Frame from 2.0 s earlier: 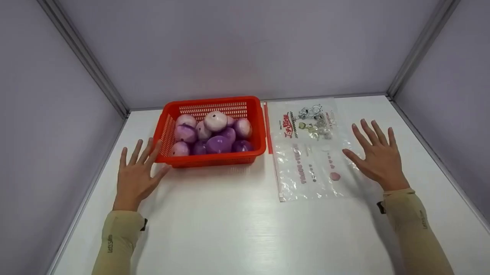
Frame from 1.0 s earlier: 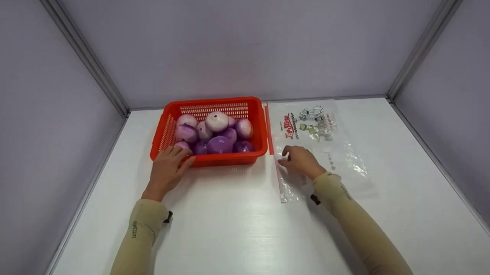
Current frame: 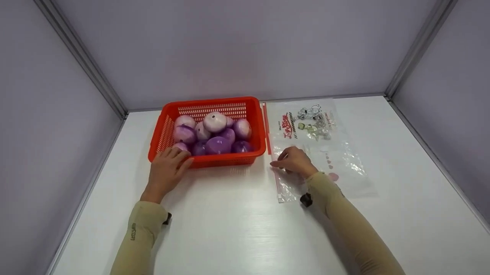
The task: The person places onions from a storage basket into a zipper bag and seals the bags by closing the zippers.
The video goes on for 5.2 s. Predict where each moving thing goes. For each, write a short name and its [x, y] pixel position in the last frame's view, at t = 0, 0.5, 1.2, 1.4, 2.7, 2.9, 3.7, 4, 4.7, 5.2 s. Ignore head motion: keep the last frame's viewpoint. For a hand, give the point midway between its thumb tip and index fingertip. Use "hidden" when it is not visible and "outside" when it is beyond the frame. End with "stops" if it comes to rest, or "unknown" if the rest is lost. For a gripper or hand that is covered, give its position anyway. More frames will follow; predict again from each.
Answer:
left hand: [194, 157] [194, 157] [194, 157] [194, 157] [194, 157] [194, 157] [194, 157] [194, 157] [194, 156] [246, 156]
right hand: [275, 162] [275, 164] [277, 165] [277, 165] [279, 160] [282, 157] [290, 144] stops

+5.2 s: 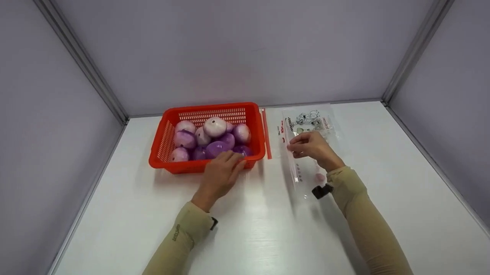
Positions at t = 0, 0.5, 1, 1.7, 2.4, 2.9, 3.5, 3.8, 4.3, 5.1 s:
clear zipper bag with pink print: [315, 167] [311, 167] [310, 166] [304, 155] [304, 155] [305, 156] [304, 158] [305, 158] [303, 153] [299, 149]
left hand: [246, 160] [289, 161] [286, 162] [271, 161] [274, 163] [277, 162] [278, 162] [277, 162] [272, 163] [265, 158]
right hand: [289, 146] [287, 147] [286, 147] [308, 144] [315, 147] [306, 144] [301, 144] [301, 145] [313, 142] [326, 140]

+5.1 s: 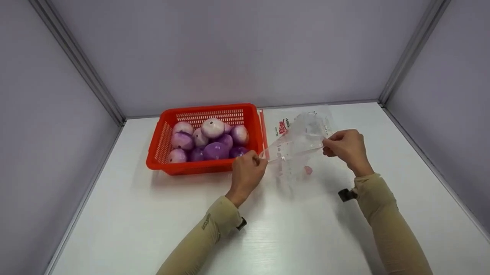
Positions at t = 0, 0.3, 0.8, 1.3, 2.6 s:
clear zipper bag with pink print: [297, 150] [297, 145] [294, 140] [293, 140] [301, 150]
left hand: [263, 159] [265, 148] [262, 136] [259, 137] [232, 135]
right hand: [324, 141] [318, 135] [316, 125] [321, 127] [305, 131]

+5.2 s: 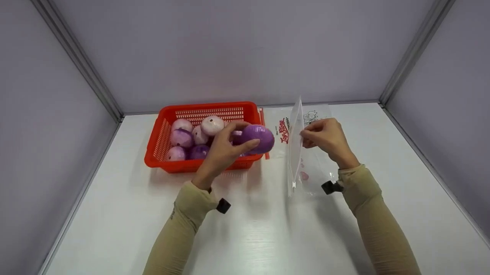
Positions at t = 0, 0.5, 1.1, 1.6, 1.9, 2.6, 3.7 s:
clear zipper bag with pink print: [305, 155] [305, 161] [304, 155] [302, 155] [300, 154] [302, 150] [293, 150]
deep purple onion: [257, 140] [289, 143] [280, 143] [273, 144] [270, 143] [271, 144] [276, 147]
left hand: [256, 134] [288, 136] [280, 137] [274, 137] [271, 137] [274, 138] [256, 135]

